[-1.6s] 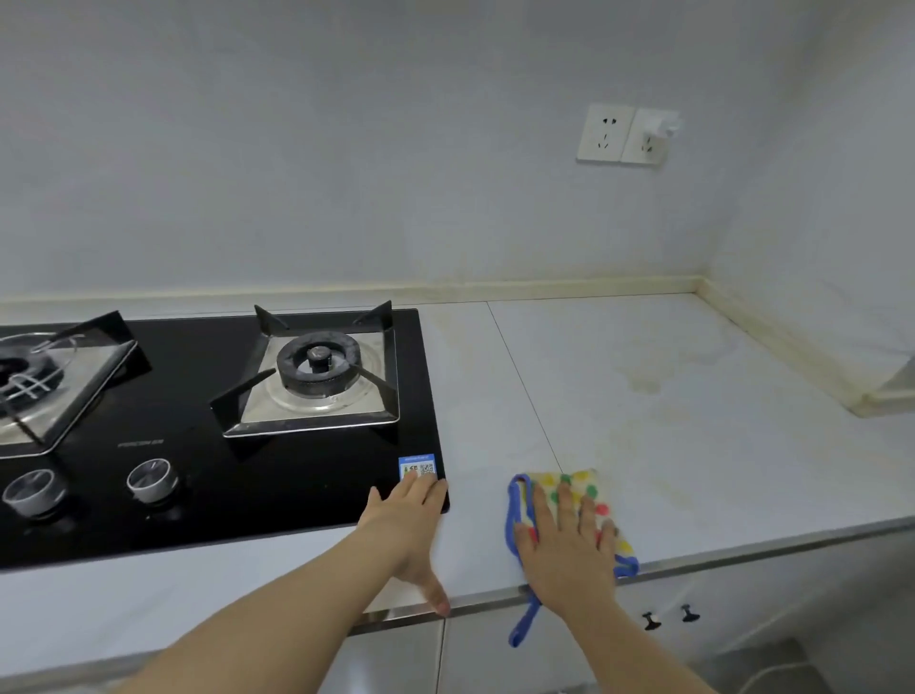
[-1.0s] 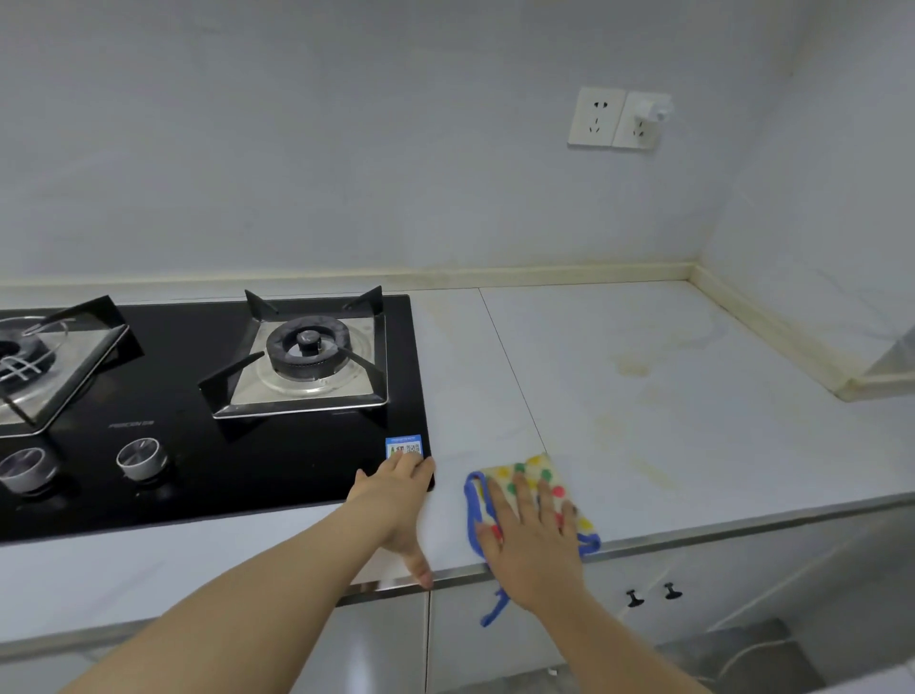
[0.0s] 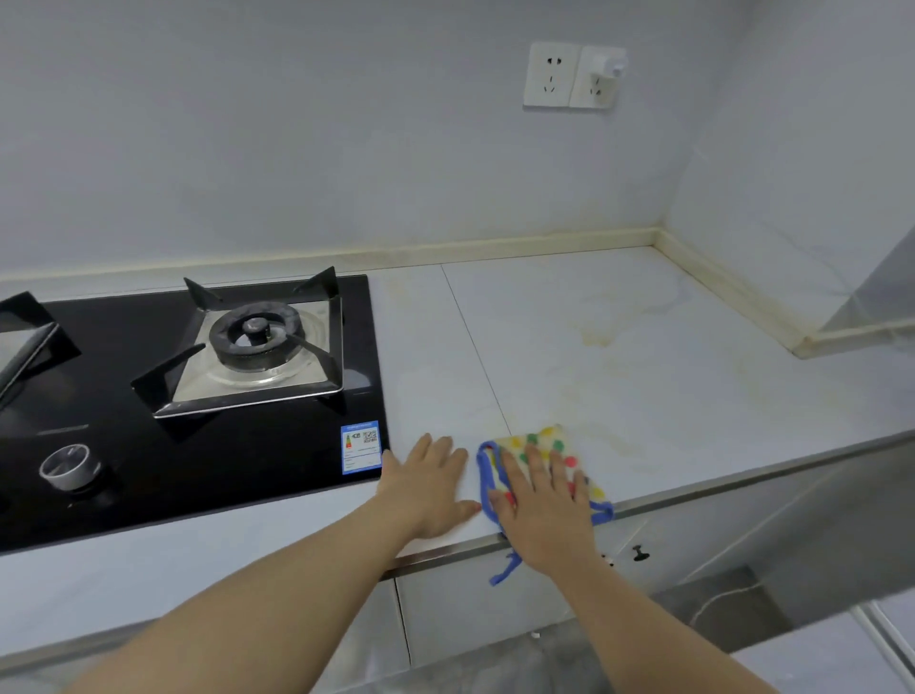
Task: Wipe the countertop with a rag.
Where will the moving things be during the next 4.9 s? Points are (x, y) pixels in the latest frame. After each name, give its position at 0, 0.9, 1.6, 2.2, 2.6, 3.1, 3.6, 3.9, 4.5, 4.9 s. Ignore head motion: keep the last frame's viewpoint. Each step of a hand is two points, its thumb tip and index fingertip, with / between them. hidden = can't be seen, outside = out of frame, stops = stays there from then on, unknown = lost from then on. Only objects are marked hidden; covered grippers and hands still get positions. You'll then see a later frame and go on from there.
polka-dot rag with blue trim: (540, 478) (637, 451) (662, 403) (621, 369) (588, 364) (545, 371) (534, 348) (517, 311) (483, 308) (445, 313)
left hand: (478, 497)/(461, 437) (555, 415)/(550, 379) (574, 353)/(570, 323) (519, 362)/(503, 334) (501, 354)/(499, 332) (467, 347)/(453, 328) (461, 331)/(445, 310) (464, 322)/(449, 304) (422, 304)/(413, 297) (365, 304)/(350, 302)
right hand: (494, 469)/(501, 452) (594, 425)/(617, 407) (625, 397)/(637, 395) (588, 356)/(588, 342) (554, 356)/(552, 345) (512, 386)/(517, 390) (502, 356)/(506, 355) (487, 310)/(490, 288) (454, 308)/(457, 286) (418, 321)/(411, 306)

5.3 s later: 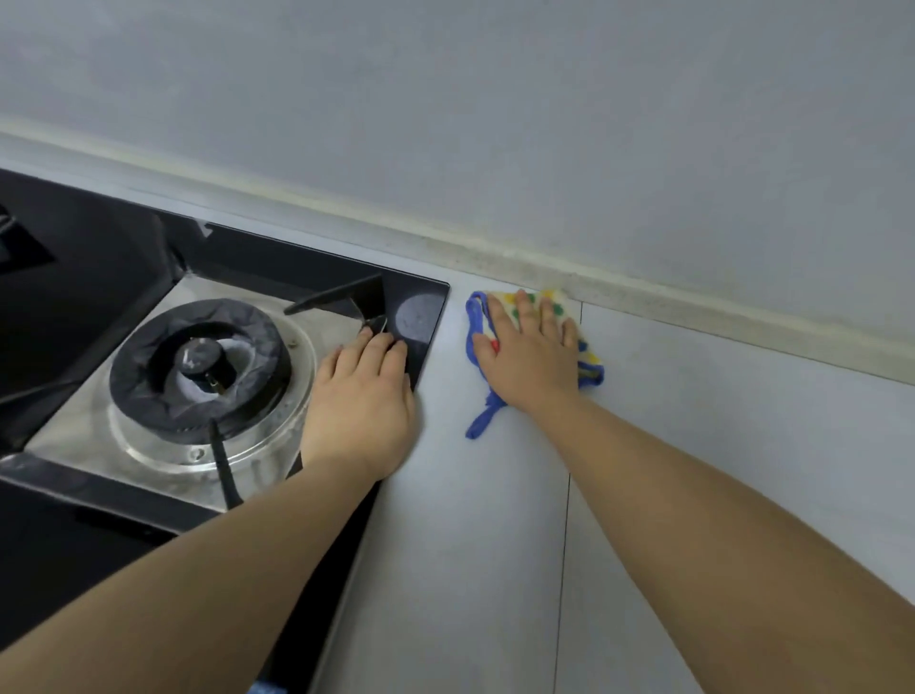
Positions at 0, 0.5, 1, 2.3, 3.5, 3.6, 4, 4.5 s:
polka-dot rag with blue trim: (532, 341) (497, 372) (549, 388) outside (851, 658) (905, 661) (881, 591) (876, 588)
left hand: (400, 383)/(389, 373) (405, 375)/(392, 361) (409, 374)/(398, 340) outside/(700, 519) (712, 676)/(715, 502) (712, 680)/(714, 504) (707, 677)/(712, 501) (710, 672)/(713, 502)
right hand: (483, 332)/(492, 292) (446, 370)/(459, 319) (498, 381)/(511, 333) (765, 688)/(758, 635) (787, 639)/(772, 546) (825, 609)/(842, 550) (808, 545)/(833, 495) (816, 537)/(852, 494)

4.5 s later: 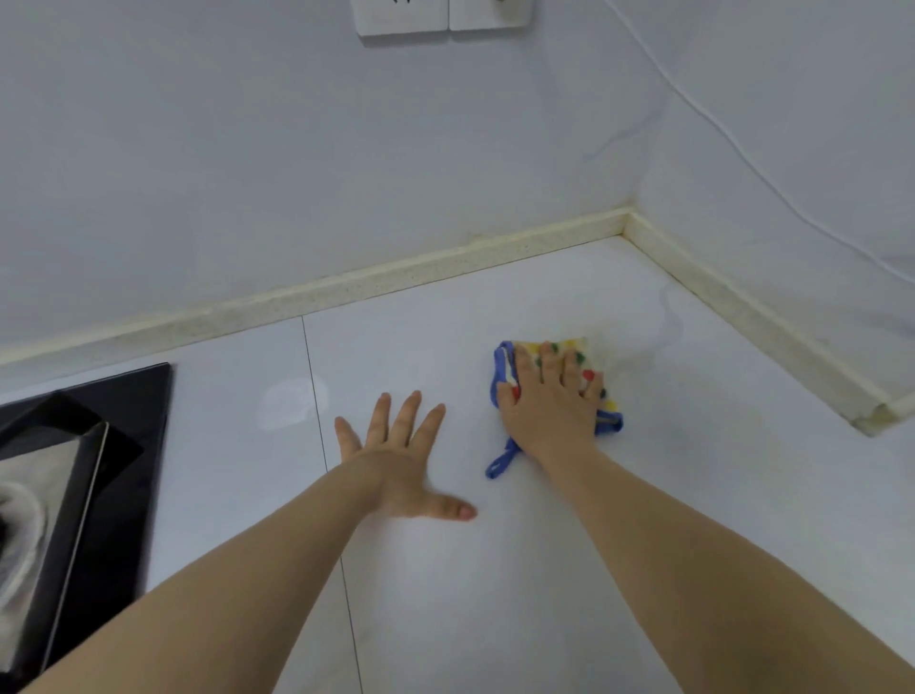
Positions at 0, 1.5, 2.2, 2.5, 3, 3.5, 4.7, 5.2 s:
polka-dot rag with blue trim: (553, 389) (757, 568) (787, 514) outside (766, 457) (707, 444) (672, 374) (615, 344)
left hand: (471, 515)/(438, 401) (626, 607)/(599, 452) (616, 588)/(608, 441) (611, 584)/(604, 442) (612, 586)/(607, 442) (569, 503)/(542, 385) (519, 463)/(501, 354) (513, 422)/(483, 325)
right hand: (506, 381)/(518, 341) (689, 530)/(714, 477) (728, 485)/(748, 441) (872, 480)/outside (711, 420)/(745, 398) (653, 424)/(661, 396) (624, 358)/(643, 328) (570, 337)/(581, 306)

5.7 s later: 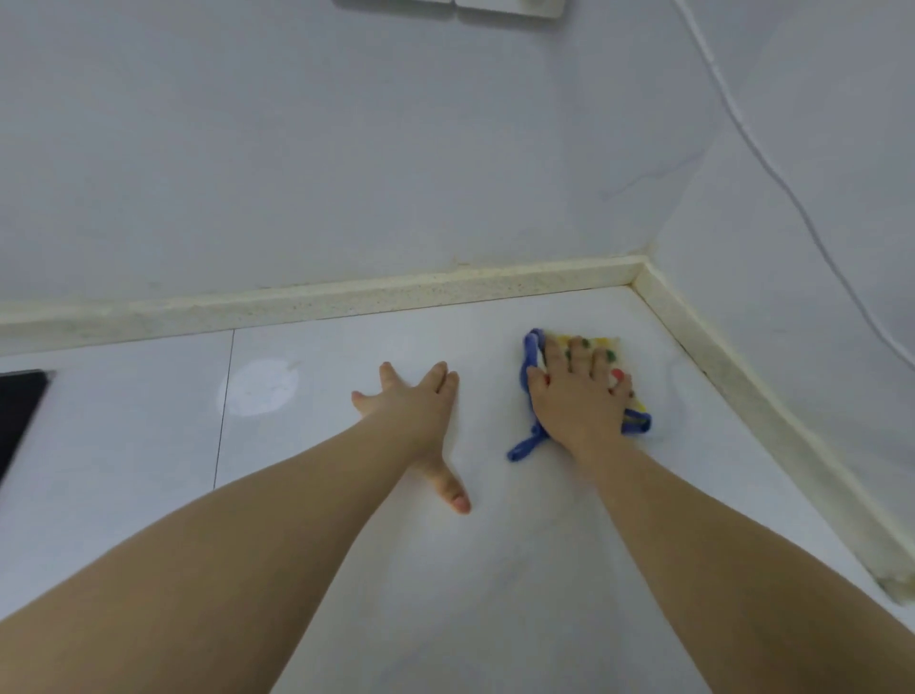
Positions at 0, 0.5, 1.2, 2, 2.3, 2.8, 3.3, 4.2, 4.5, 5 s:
polka-dot rag with blue trim: (582, 384) (632, 403) (465, 372) (411, 420) (282, 442) outside outside hidden hidden hidden
left hand: (467, 506)/(451, 365) (465, 506)/(438, 372) (238, 497)/(179, 394) (164, 456)/(189, 425) outside/(39, 424) outside outside unknown
right hand: (537, 365)/(555, 333) (588, 379)/(613, 352) (416, 358)/(440, 326) (358, 413)/(382, 368) (214, 441)/(241, 386) outside/(54, 612) outside unknown

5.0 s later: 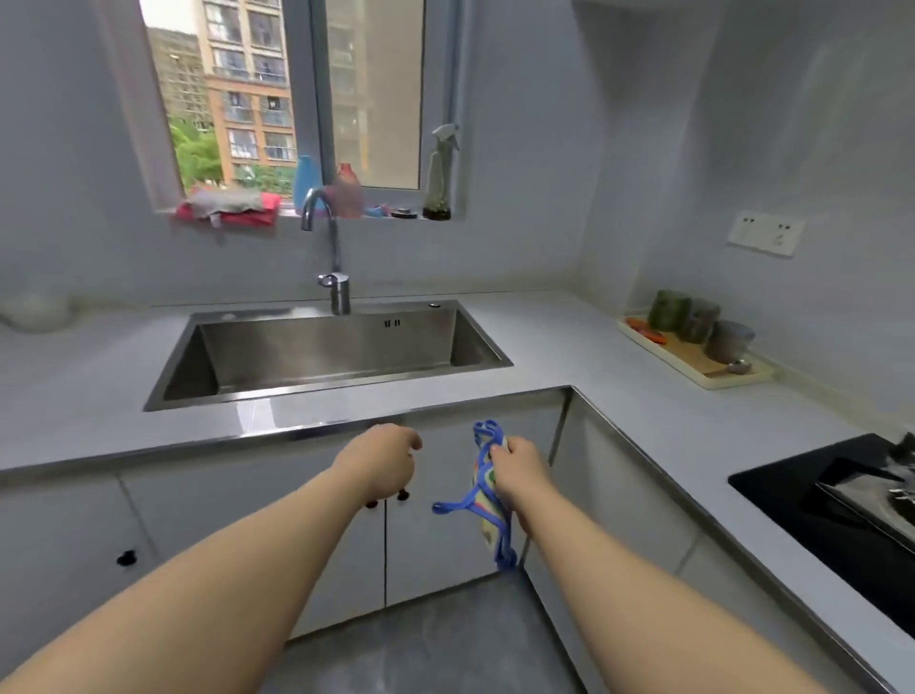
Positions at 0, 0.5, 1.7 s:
polka-dot rag with blue trim: (492, 495) (357, 352) (274, 285)
left hand: (399, 444)/(418, 432) (318, 346)/(312, 345) (271, 276)/(278, 278)
right hand: (497, 449)/(487, 460) (358, 326)/(353, 334) (304, 302)/(298, 297)

